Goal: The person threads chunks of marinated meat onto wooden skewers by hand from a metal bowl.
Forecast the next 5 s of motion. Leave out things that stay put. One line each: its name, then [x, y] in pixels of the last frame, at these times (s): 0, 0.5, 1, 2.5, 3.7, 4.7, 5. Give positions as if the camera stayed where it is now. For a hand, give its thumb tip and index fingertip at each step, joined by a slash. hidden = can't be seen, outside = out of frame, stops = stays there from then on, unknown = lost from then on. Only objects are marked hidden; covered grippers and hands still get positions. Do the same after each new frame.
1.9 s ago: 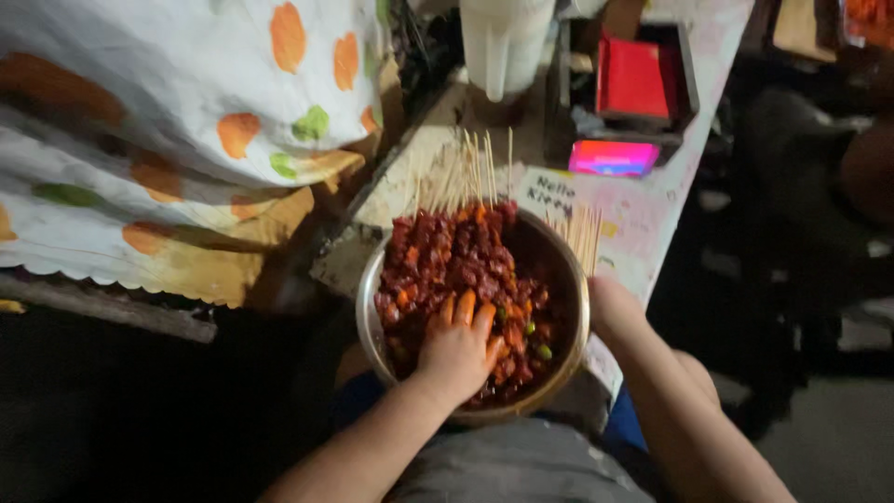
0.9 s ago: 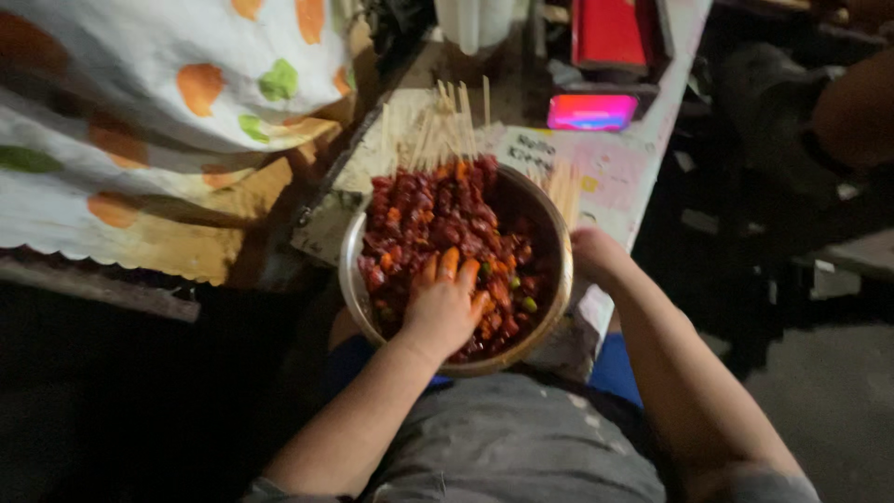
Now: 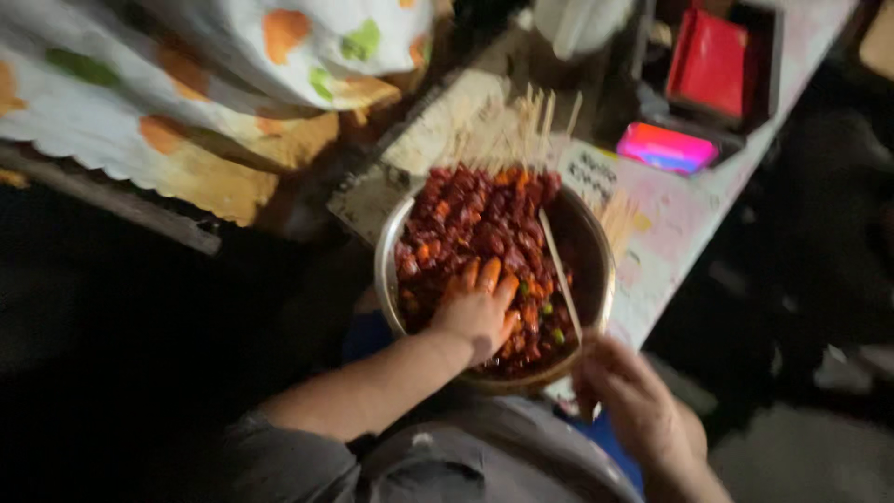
wooden skewer: [562, 277] [548, 281] [543, 319] [576, 312] [567, 308] [550, 315] [554, 312]
left hand: [513, 321]/[509, 282] [514, 332]/[508, 293] [525, 316]/[519, 273] [515, 330]/[540, 266] [449, 318]/[455, 314] [467, 254]/[473, 246] [473, 266]/[481, 237]
right hand: [597, 372]/[582, 349] [589, 351]/[571, 330] [579, 383]/[563, 372] [584, 373]/[567, 362] [576, 370]/[568, 359] [566, 379]/[556, 367] [570, 377]/[556, 368]

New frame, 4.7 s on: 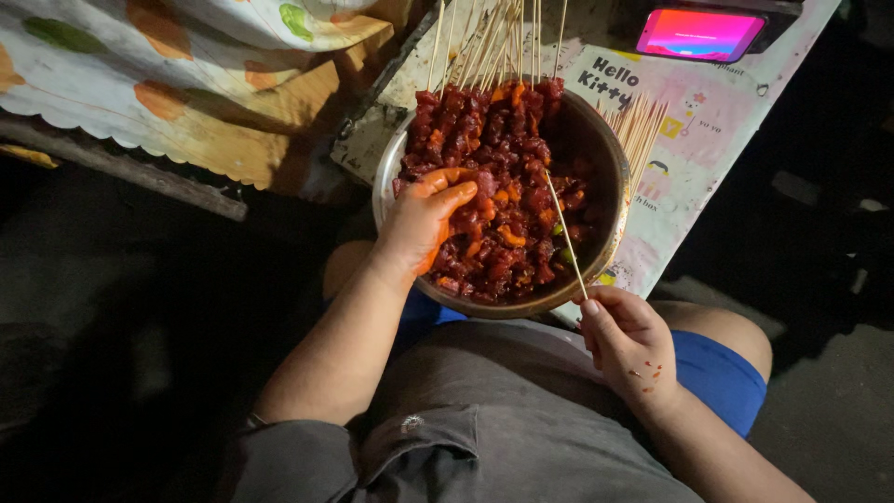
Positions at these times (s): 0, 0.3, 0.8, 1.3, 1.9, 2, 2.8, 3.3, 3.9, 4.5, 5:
wooden skewer: [567, 240] [572, 236] [571, 237] [570, 235] [566, 238] [563, 242] [533, 260] [524, 262] [530, 261] stops
large marinated meat chunk: [479, 187] [481, 185] [484, 180] [454, 173] [480, 213] [479, 210] [486, 180] [472, 176] [479, 178] [485, 198] [494, 197]
left hand: [468, 186]/[476, 177] [476, 198]/[481, 164] [478, 189]/[486, 164] [453, 182]/[463, 172] [470, 210]/[486, 207] [472, 207]/[485, 197] [482, 176]/[497, 169] [478, 173]/[483, 168] [489, 181]/[491, 170] [503, 199]/[500, 175] [478, 184]/[496, 172]
right hand: [591, 306]/[579, 296] [595, 304]/[580, 297] [596, 303]/[583, 297] [593, 300]/[579, 299] [589, 306]/[574, 300] [587, 310]/[572, 301] [562, 323]/[552, 317] [557, 323]/[547, 314] [560, 321]/[545, 312] stops

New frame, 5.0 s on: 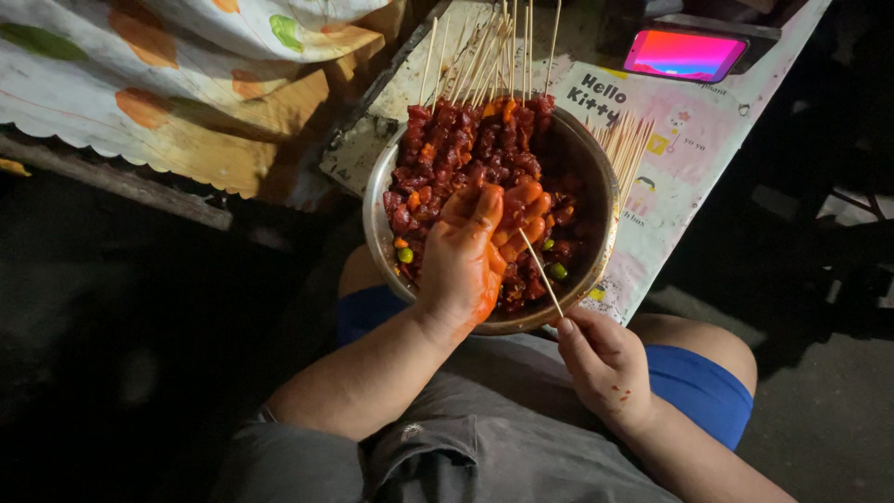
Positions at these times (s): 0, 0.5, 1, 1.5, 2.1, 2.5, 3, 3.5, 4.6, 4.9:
wooden skewer: [538, 265] [539, 268] [535, 271] [543, 272] [538, 274] [536, 276] [531, 291] [539, 285] [537, 271] [541, 269]
large marinated meat chunk: [504, 205] [520, 213] [506, 218] [522, 221] [519, 225] [518, 241] [521, 261] [530, 261] [523, 248] [527, 244]
left hand: [489, 193]/[506, 181] [500, 199]/[517, 194] [495, 205]/[509, 198] [524, 235]/[535, 221] [497, 207]/[509, 201] [504, 220]/[512, 217] [515, 249]/[516, 236] [510, 242]/[521, 231] [474, 190]/[486, 179] [497, 215]/[503, 190]
right hand: [565, 327]/[553, 315] [564, 330]/[552, 319] [564, 333]/[551, 324] [566, 334]/[555, 327] [566, 333]/[556, 330] [572, 337]/[559, 334] [574, 349]/[561, 348] [576, 342]/[561, 344] [569, 332]/[556, 330] [571, 329]/[559, 326]

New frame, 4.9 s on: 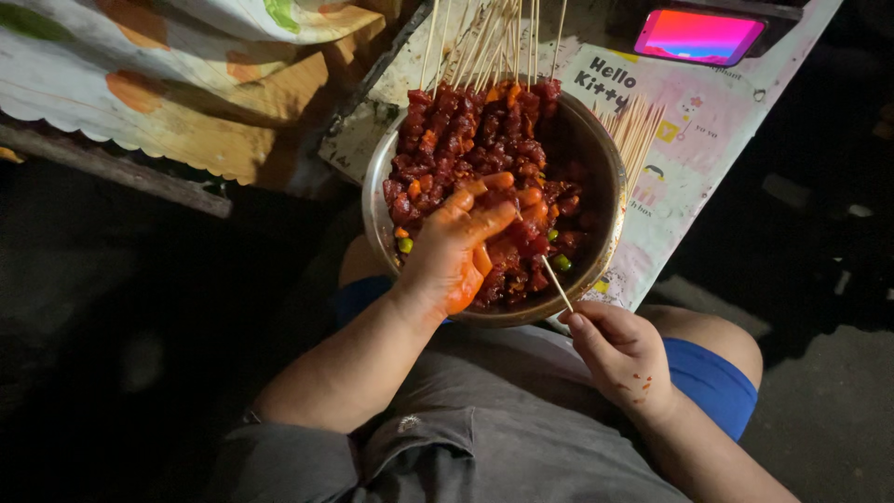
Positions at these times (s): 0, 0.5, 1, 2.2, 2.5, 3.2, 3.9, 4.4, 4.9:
left hand: [500, 206]/[507, 180] [488, 200]/[497, 182] [481, 191]/[490, 173] [501, 215]/[516, 190] [496, 206]/[505, 190] [521, 222]/[525, 192] [484, 205]/[491, 182] [476, 193]/[492, 166] [487, 193]/[501, 185]
right hand: [575, 323]/[563, 320] [578, 324]/[566, 317] [571, 326]/[561, 325] [579, 327]/[568, 324] [578, 328]/[564, 323] [578, 324]/[572, 316] [589, 322]/[580, 310] [570, 328]/[560, 325] [572, 330]/[560, 327]

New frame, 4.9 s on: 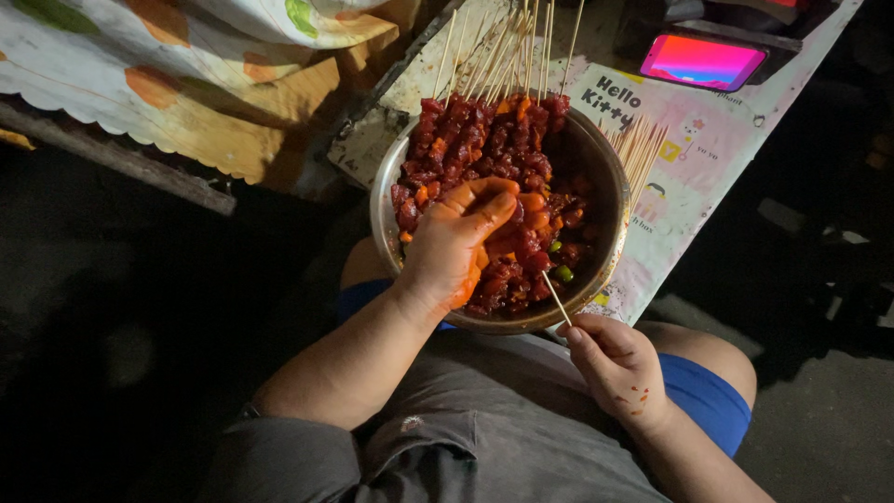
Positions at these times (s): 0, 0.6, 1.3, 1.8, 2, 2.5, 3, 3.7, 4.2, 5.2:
large marinated meat chunk: [528, 246] [532, 257] [522, 205] [526, 216] [527, 219] [531, 240] [530, 241] [529, 248] [544, 228] [549, 273]
left hand: [501, 197]/[513, 190] [527, 226]/[538, 223] [532, 220]/[552, 216] [551, 242]/[565, 240] [547, 244]/[565, 246] [502, 200]/[522, 189] [499, 198]/[515, 188] [501, 201]/[526, 199] [517, 218]/[537, 195] [518, 192]/[545, 191]

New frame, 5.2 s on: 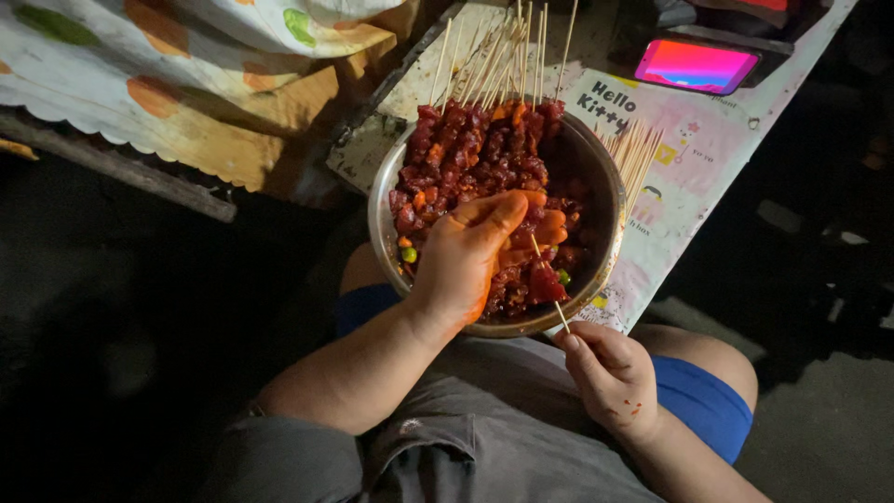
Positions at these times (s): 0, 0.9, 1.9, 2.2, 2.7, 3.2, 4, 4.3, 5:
wooden skewer: [550, 282] [551, 270] [591, 253] [600, 252] [602, 254] [590, 256] stops
large marinated meat chunk: [545, 277] [554, 271] [590, 252] [598, 250] [600, 253] [587, 255] stops
small marinated meat piece: hidden hidden hidden hidden [511, 208] [484, 187] hidden hidden hidden
left hand: [513, 198]/[540, 197] [553, 254]/[568, 244] [502, 237]/[507, 225] [535, 252]/[554, 243] [521, 214]/[521, 201] [488, 194]/[489, 176] [514, 231]/[502, 223] [502, 212]/[492, 209] [500, 218]/[498, 218]
right hand: [573, 344]/[562, 335] [577, 340]/[567, 337] [605, 328]/[591, 325] [609, 328]/[597, 324] [612, 330]/[598, 325] [603, 331]/[588, 326] stops

